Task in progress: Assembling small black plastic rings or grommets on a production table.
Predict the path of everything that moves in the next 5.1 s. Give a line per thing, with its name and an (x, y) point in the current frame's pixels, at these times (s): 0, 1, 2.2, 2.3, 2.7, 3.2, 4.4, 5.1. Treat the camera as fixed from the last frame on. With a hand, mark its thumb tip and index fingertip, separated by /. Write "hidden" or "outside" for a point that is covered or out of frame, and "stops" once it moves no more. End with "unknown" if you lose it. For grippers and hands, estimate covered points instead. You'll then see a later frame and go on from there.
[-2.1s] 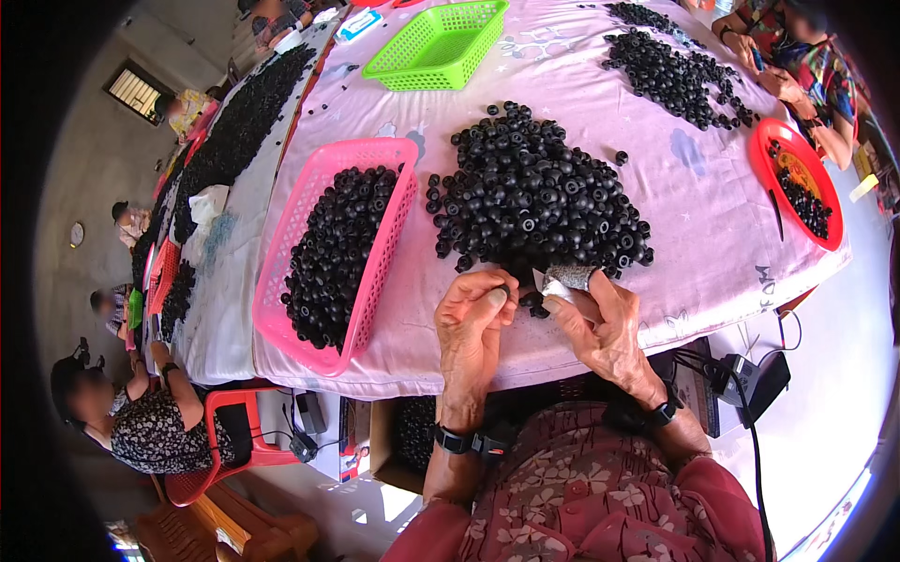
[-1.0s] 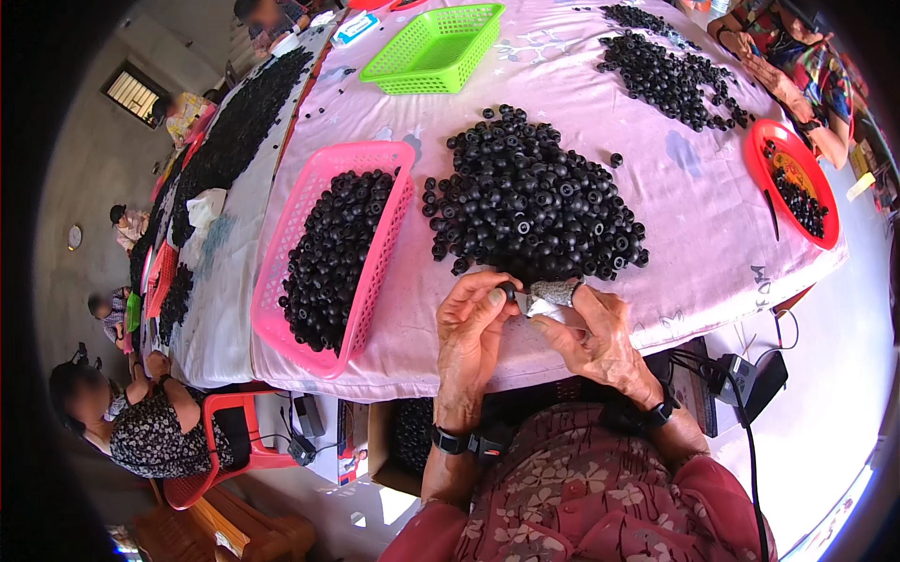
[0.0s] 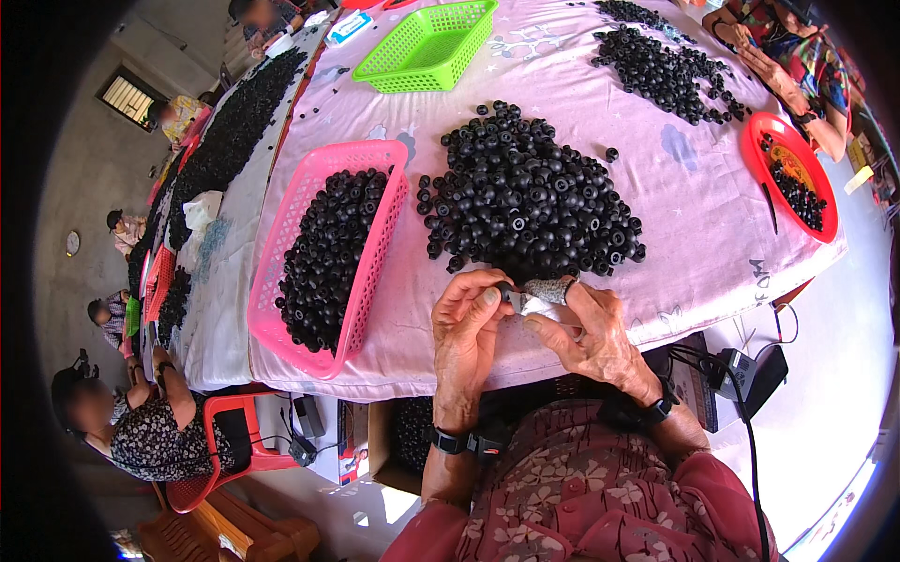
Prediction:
small blade with wrapped grey handle: (543, 291) (575, 279) (561, 276) (560, 277) (557, 277) (558, 275) (541, 290) (541, 291)
small black plastic ring: hidden hidden (461, 264) (462, 269) (475, 279) (510, 289) stops
left hand: (493, 294)/(495, 277) (526, 298)/(528, 284) (459, 273)/(451, 264) (463, 279)/(452, 269) (483, 293)/(470, 270) (511, 298)/(509, 276) (495, 294)/(495, 277) (497, 294)/(500, 279)
right hand: (530, 324)/(550, 302) (555, 305)/(563, 282) (544, 302)/(557, 281) (543, 302)/(557, 283) (540, 306)/(557, 289) (542, 305)/(550, 282) (529, 325)/(549, 303) (530, 325)/(547, 305)

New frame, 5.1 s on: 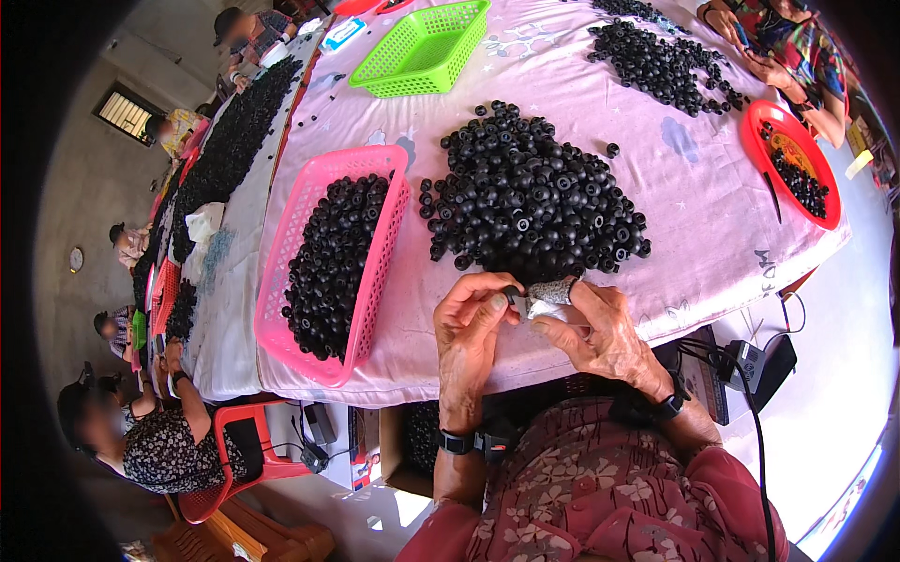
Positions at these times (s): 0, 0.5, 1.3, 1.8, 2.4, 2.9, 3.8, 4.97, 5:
small blade with wrapped grey handle: (547, 292) (563, 277) (566, 274) (564, 276) (564, 277) (564, 278) stops
small black plastic ring: (509, 294) (511, 309) (501, 296) (495, 288) (502, 286) (508, 285) (492, 279) (492, 294) (491, 295)
left hand: (503, 297)/(505, 281) (506, 313)/(509, 299) (485, 286)/(501, 270) (482, 286)/(491, 264) (504, 293)/(501, 265) (496, 293)/(500, 270) (490, 290)/(490, 263) (478, 287)/(490, 278) (476, 286)/(491, 277)
right hand: (537, 327)/(553, 306) (550, 301)/(562, 286) (551, 303)/(564, 283) (551, 303)/(557, 275) (546, 306)/(566, 289) (544, 307)/(575, 297) (543, 306)/(575, 298) (545, 315)/(567, 297) (545, 315)/(567, 297)

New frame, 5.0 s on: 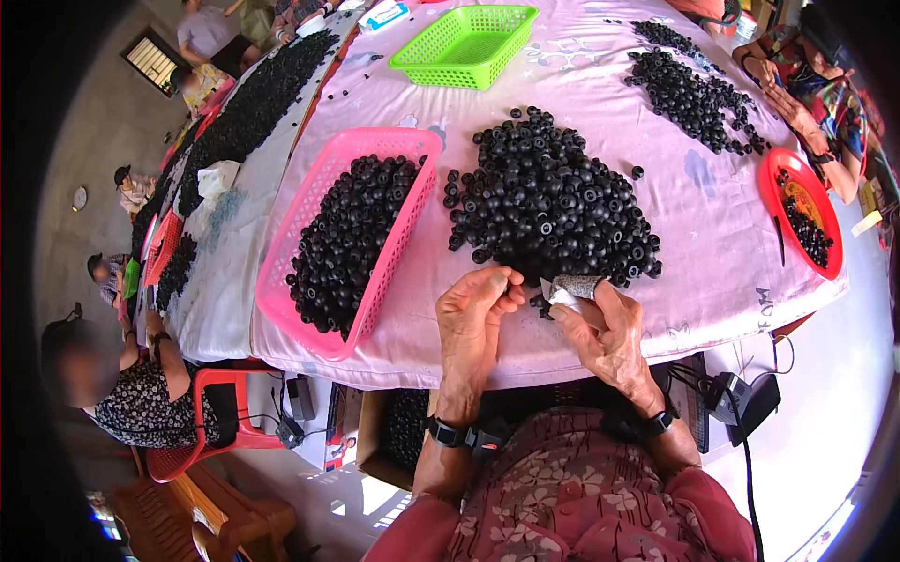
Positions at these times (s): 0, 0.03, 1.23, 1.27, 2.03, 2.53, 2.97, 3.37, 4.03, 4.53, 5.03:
small blade with wrapped grey handle: (574, 287) (574, 287) (580, 283) (581, 282) (575, 282) (572, 284) (568, 284) (568, 284) (569, 278) (559, 284) (555, 289)
small black plastic ring: (506, 287) (505, 287) (486, 284) (468, 280) hidden hidden hidden hidden hidden hidden hidden
small black plastic ring: (481, 256) (481, 256) (481, 256) (481, 256) (476, 260) (490, 267) (510, 271) (514, 279) (513, 287) (511, 280) (519, 282)
left hand: (494, 278)/(507, 271) (491, 277)/(507, 270) (492, 292)/(495, 270) (473, 288)/(473, 265) (487, 265)/(482, 247) (489, 278)/(486, 260) (502, 279)/(506, 252) (512, 286)/(514, 262) (513, 290)/(517, 277) (502, 284)/(505, 267) (509, 287)/(514, 268)

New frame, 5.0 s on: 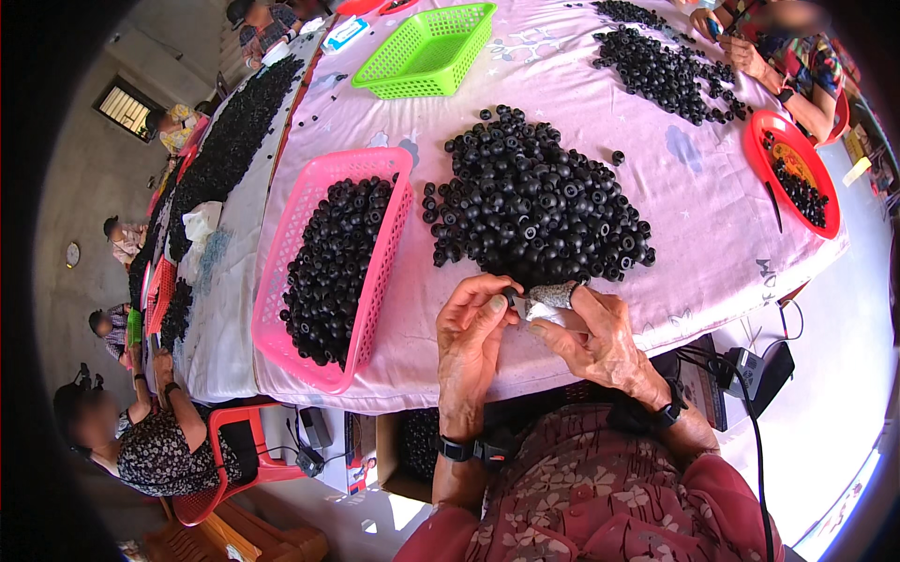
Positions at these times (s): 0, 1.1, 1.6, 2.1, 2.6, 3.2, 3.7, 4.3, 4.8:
small blade with wrapped grey handle: (547, 296) (548, 297) (566, 279) (563, 284) stops
small black plastic ring: (509, 295) (508, 299) (506, 306) (499, 303) (492, 300) (485, 297) (443, 297) hidden hidden
left hand: (499, 302)/(502, 281) (501, 301)/(505, 286) (497, 306)/(505, 285) (494, 300)/(502, 282) (477, 293)/(489, 288) (468, 286)/(485, 285) (442, 297)/(452, 280) (504, 298)/(491, 280) (487, 297)/(494, 279)
right hand: (535, 330)/(558, 312) (538, 332)/(547, 305) (550, 305)/(561, 287) (546, 311)/(565, 296) (546, 312)/(569, 301) (546, 314)/(568, 302) (557, 312)/(560, 287) (556, 310)/(559, 283) (546, 315)/(570, 304)

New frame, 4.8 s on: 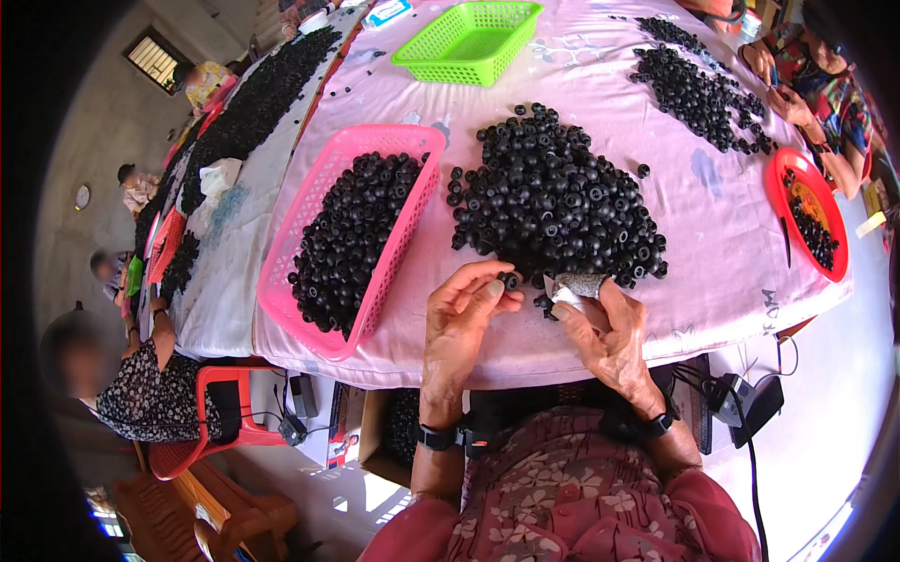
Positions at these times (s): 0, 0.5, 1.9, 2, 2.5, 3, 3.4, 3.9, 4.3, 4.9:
small blade with wrapped grey handle: (577, 285) (571, 285) (558, 299) (558, 296) (582, 281) (576, 284) (578, 284) (577, 286) (570, 287) (561, 296)
small black plastic ring: hidden (477, 257) (477, 257) (477, 257) (477, 257) (477, 257) (477, 257) (477, 265) (502, 280) (519, 293)
left hand: (500, 285)/(508, 269) (499, 291)/(502, 272) (508, 295)/(514, 279) (509, 292)/(515, 277) (504, 297)/(513, 279) (495, 289)/(505, 278) (356, 272)/(344, 256) (483, 275)/(475, 250) (495, 283)/(499, 264) (510, 296)/(513, 276)
right hand: (555, 311)/(579, 303) (555, 312)/(573, 296) (542, 332)/(568, 314) (542, 328)/(566, 311) (563, 307)/(572, 283) (556, 309)/(574, 296) (557, 311)/(581, 303) (559, 311)/(569, 287) (554, 313)/(574, 300) (545, 327)/(568, 310)

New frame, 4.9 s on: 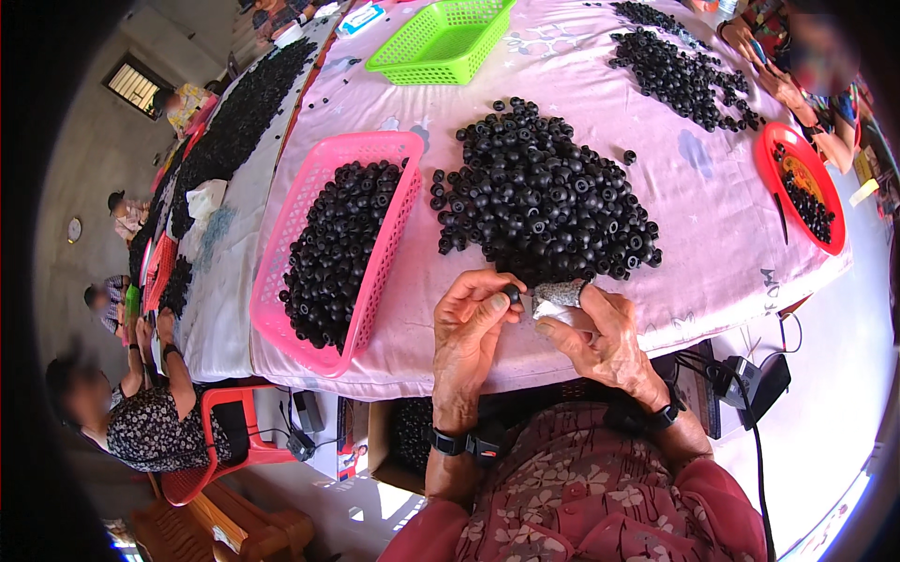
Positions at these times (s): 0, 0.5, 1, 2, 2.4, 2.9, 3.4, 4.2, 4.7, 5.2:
small blade with wrapped grey handle: (554, 294) (553, 295) (568, 278) (565, 284) (563, 284) (552, 293) (552, 293) (555, 288) (564, 287) (563, 286)
small black plastic ring: (510, 294) (511, 295) (520, 311) (499, 292) (504, 286) (509, 289) (512, 292) (503, 291) hidden hidden
left hand: (502, 298)/(504, 277) (504, 300)/(506, 280) (519, 316)/(524, 297) (484, 289)/(495, 281) (493, 294)/(497, 280) (500, 296)/(497, 278) (506, 302)/(502, 279) (506, 302)/(499, 280) (513, 312)/(503, 298) (358, 280)/(347, 267)
right hand: (540, 327)/(562, 307) (537, 331)/(563, 310) (553, 304)/(568, 287) (548, 314)/(570, 299) (547, 315)/(564, 295) (539, 322)/(556, 300) (539, 326)/(560, 305) (541, 319)/(563, 303) (546, 317)/(572, 305) (548, 315)/(568, 302)

